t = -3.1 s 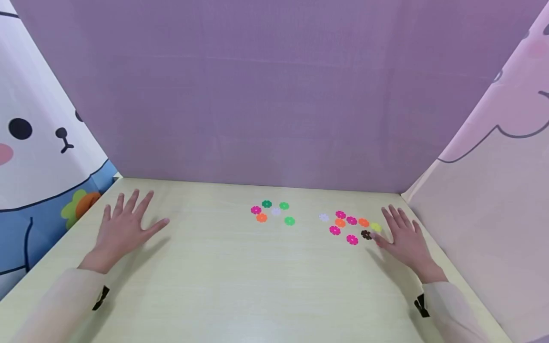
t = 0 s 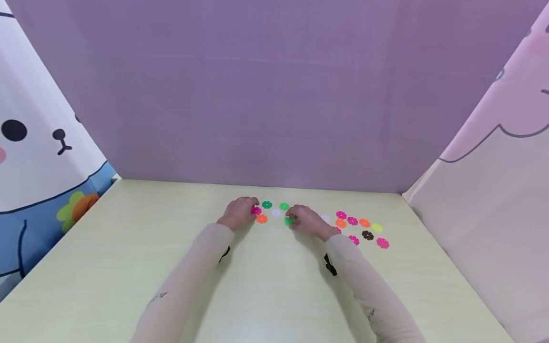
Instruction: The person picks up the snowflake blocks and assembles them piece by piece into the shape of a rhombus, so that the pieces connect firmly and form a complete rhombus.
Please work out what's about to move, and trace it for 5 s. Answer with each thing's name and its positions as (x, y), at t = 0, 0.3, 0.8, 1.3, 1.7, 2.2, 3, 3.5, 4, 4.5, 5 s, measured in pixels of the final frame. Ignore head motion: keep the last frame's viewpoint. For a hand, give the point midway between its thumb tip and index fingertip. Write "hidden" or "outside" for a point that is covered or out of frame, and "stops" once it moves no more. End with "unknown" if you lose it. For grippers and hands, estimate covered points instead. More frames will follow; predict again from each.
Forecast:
pink snowflake block: (256, 211) (257, 211) (257, 212) (256, 213) (254, 210) (257, 208) (261, 221) (260, 224) (259, 226) (259, 227) (252, 229)
light green snowflake block: (290, 221) (290, 221) (290, 221) (289, 221) (289, 215) (287, 210) (272, 220) (270, 222) (269, 225) (267, 226) (264, 227)
left hand: (255, 211) (256, 211) (255, 211) (254, 214) (253, 211) (256, 208) (258, 222) (259, 226) (258, 227) (257, 229) (252, 231)
right hand: (286, 223) (287, 224) (287, 224) (288, 220) (289, 213) (287, 207) (272, 216) (270, 220) (268, 222) (266, 224) (272, 219)

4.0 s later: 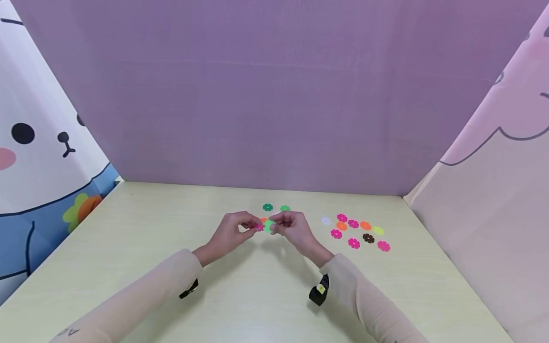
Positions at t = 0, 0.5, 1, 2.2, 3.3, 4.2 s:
pink snowflake block: (260, 228) (259, 229) (253, 231) (241, 236) (242, 232) (246, 233)
light green snowflake block: (269, 227) (268, 228) (264, 229) (251, 235) (252, 230) (255, 231)
left hand: (258, 229) (258, 231) (253, 233) (241, 240) (242, 235) (245, 235)

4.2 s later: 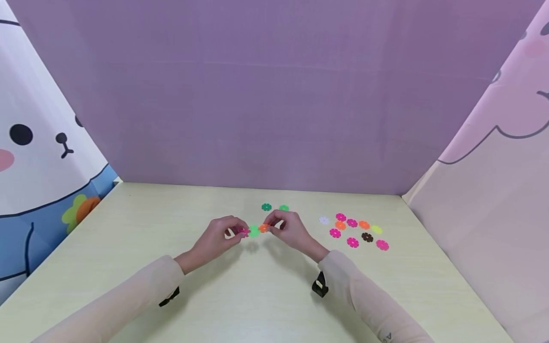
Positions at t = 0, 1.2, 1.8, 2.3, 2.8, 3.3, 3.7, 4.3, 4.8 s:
right hand: (264, 227) (267, 231) (267, 230) (266, 231) (276, 218) (276, 211) (274, 215) (276, 214) (281, 210)

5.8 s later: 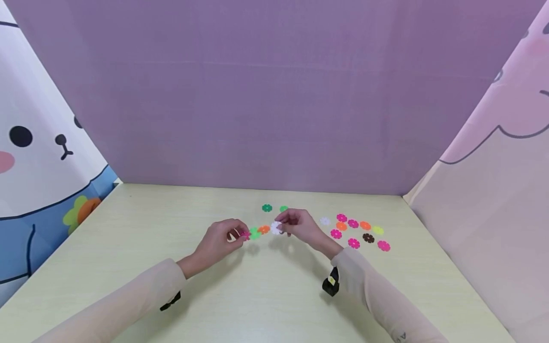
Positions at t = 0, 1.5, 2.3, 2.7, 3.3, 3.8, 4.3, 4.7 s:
light green snowflake block: (255, 232) (254, 234) (250, 236) (248, 235) (245, 235) stops
orange snowflake block: (264, 229) (262, 232) (260, 235) (259, 235) (256, 234) (253, 233) stops
white snowflake block: (276, 228) (273, 232) (270, 234) (269, 234) (264, 232) (260, 228) stops
right hand: (275, 225) (271, 228) (268, 230) (266, 230) (267, 221) (272, 210) (267, 209) (265, 208)

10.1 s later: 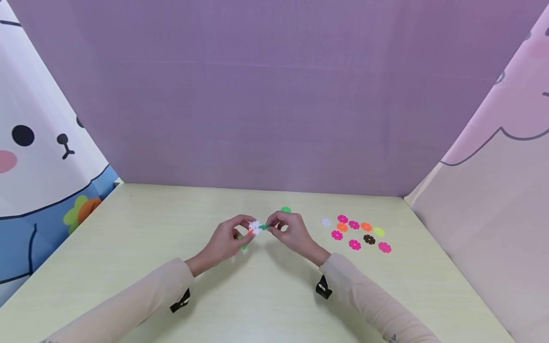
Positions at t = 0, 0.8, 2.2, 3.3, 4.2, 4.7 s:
light green snowflake block: (286, 210) (286, 210) (287, 211) (283, 212) (273, 219) (272, 221)
right hand: (265, 228) (282, 210) (287, 209) (283, 209) (275, 216) (273, 218)

